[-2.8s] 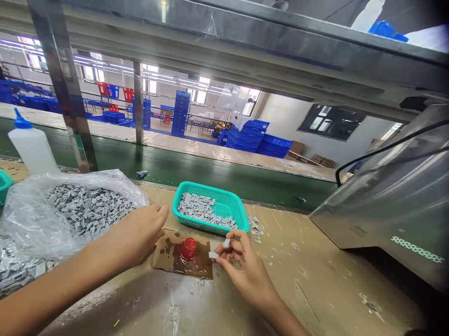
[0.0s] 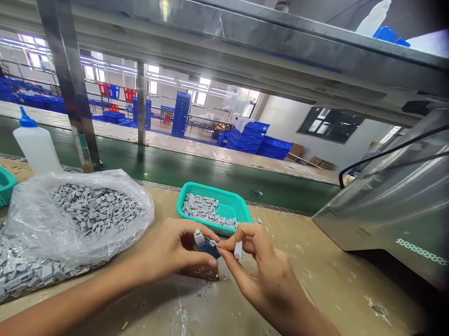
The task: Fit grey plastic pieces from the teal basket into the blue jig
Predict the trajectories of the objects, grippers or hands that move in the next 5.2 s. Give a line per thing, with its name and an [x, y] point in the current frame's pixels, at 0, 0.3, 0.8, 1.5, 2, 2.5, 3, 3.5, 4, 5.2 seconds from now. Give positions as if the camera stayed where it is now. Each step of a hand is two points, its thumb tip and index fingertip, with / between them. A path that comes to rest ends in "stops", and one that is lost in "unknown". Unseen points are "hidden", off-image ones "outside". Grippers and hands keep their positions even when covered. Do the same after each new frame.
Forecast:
blue jig with grey tip: [206, 245] [203, 234] [178, 200] [149, 181] [137, 173] [137, 173] [137, 173] [137, 173] hidden hidden
blue jig with grey tip: [257, 193] [257, 193] [257, 193] [257, 193] [240, 161] [204, 199] [195, 215] [175, 219] [180, 212] [194, 206]
flat light grey plastic piece: [239, 249] [237, 237] [272, 182] [229, 197] [279, 195] [229, 199] [228, 221] [223, 246] [219, 246] [223, 250]
small grey plastic piece: hidden hidden hidden hidden [273, 202] [221, 213] [218, 240] [215, 262] [212, 255] [214, 259]
left hand: [219, 260]/[217, 244] [220, 247]/[215, 239] [181, 196]/[189, 189] [177, 175]/[177, 168] [245, 175]/[241, 177] [225, 210]/[221, 213] [222, 222]/[210, 234] [198, 195]/[200, 212] [196, 191]/[200, 201] [197, 208]/[195, 195]
right hand: [229, 247]/[232, 244] [223, 249]/[234, 230] [246, 211]/[263, 186] [240, 211]/[231, 195] [279, 200]/[280, 196] [225, 212]/[228, 197] [220, 230]/[226, 217] [220, 264]/[220, 246] [220, 255]/[219, 246] [221, 261]/[222, 252]

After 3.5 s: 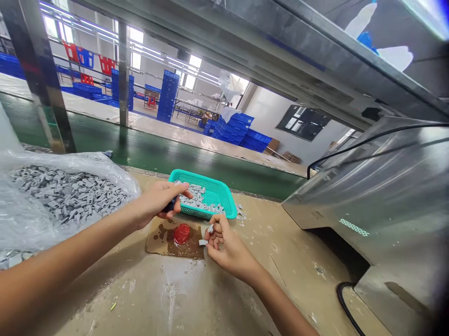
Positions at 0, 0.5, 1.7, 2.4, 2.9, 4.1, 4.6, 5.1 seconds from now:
blue jig with grey tip: [170, 204] [173, 197] [181, 192] [190, 198] [185, 199] [174, 207] [167, 191] [178, 187]
flat light grey plastic piece: [210, 229] [207, 229] [210, 233] [257, 196] [242, 187] [230, 208] [209, 224] [220, 195]
small grey plastic piece: [203, 243] [200, 237] [202, 240] [230, 201] [222, 193] [208, 206] hidden hidden
left hand: [190, 181]/[192, 198] [188, 178]/[192, 188] [188, 194]/[187, 182] [207, 201]/[205, 195] [209, 195]/[201, 194] [212, 213]/[206, 209] [210, 197]/[204, 192] [193, 185]/[202, 183]
right hand: [207, 244]/[208, 229] [207, 237]/[207, 229] [209, 242]/[210, 233] [233, 205]/[249, 197] [225, 195]/[237, 191] [212, 209]/[226, 205] [213, 224]/[202, 218] [217, 204]/[222, 190]

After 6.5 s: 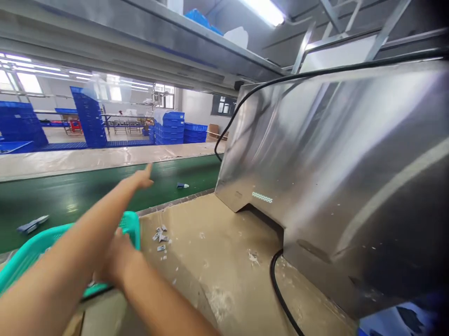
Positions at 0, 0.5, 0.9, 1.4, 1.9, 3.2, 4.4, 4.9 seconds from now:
blue jig with grey tip: [183, 187] [168, 185] [152, 184] outside outside hidden hidden outside
flat light grey plastic piece: hidden hidden hidden [74, 231] outside [55, 327] [48, 325] outside
left hand: [153, 182]/[152, 176] [183, 198]/[184, 195] [149, 192]/[150, 188] outside outside outside outside outside

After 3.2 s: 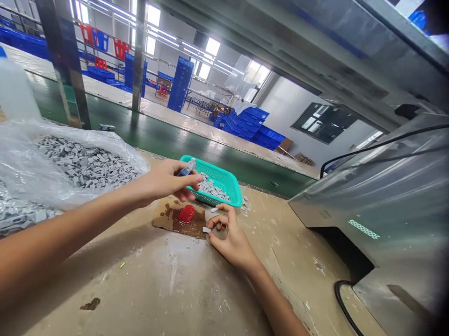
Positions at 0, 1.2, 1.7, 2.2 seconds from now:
blue jig with grey tip: [187, 169] [193, 196] [196, 188] [204, 204]
flat light grey plastic piece: [214, 209] [209, 206] [209, 214] [242, 187]
small grey plastic piece: [206, 230] [205, 226] [205, 230] [217, 203]
left hand: [207, 177]/[199, 186] [206, 191]/[193, 198] [197, 197]/[199, 188] [205, 211]/[212, 197]
right hand: [211, 232]/[214, 209] [212, 228]/[210, 206] [211, 231]/[209, 209] [222, 207]/[241, 189]

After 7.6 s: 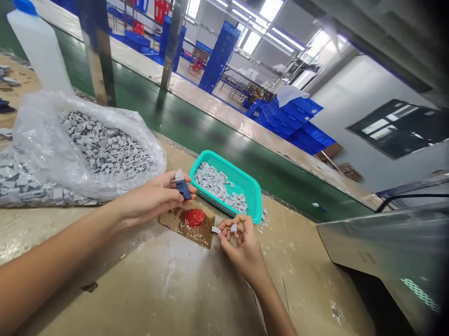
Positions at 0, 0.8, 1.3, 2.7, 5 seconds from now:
blue jig with grey tip: [182, 185] [184, 193] [192, 205] [201, 242] [171, 94]
flat light grey plastic piece: [234, 228] [225, 230] [224, 232] [247, 236] hidden
small grey plastic piece: [216, 230] [209, 234] [210, 237] hidden hidden
left hand: [187, 199]/[192, 181] [195, 199]/[194, 198] [203, 217]/[209, 203] [217, 251]/[222, 242] [52, 42]/[19, 19]
right hand: [221, 232]/[231, 227] [211, 235]/[223, 227] [214, 238]/[223, 232] [218, 239]/[243, 231] unknown

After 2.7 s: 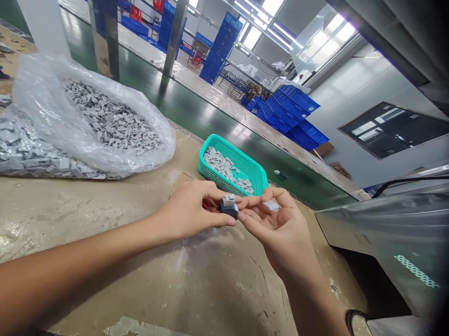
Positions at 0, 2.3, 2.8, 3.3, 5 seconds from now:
blue jig with grey tip: [229, 206] [189, 60] [189, 60] [189, 60] hidden
white squeeze bottle with blue nozzle: [48, 28] [48, 28] outside hidden [154, 190]
left hand: [239, 222]/[241, 214] outside outside unknown

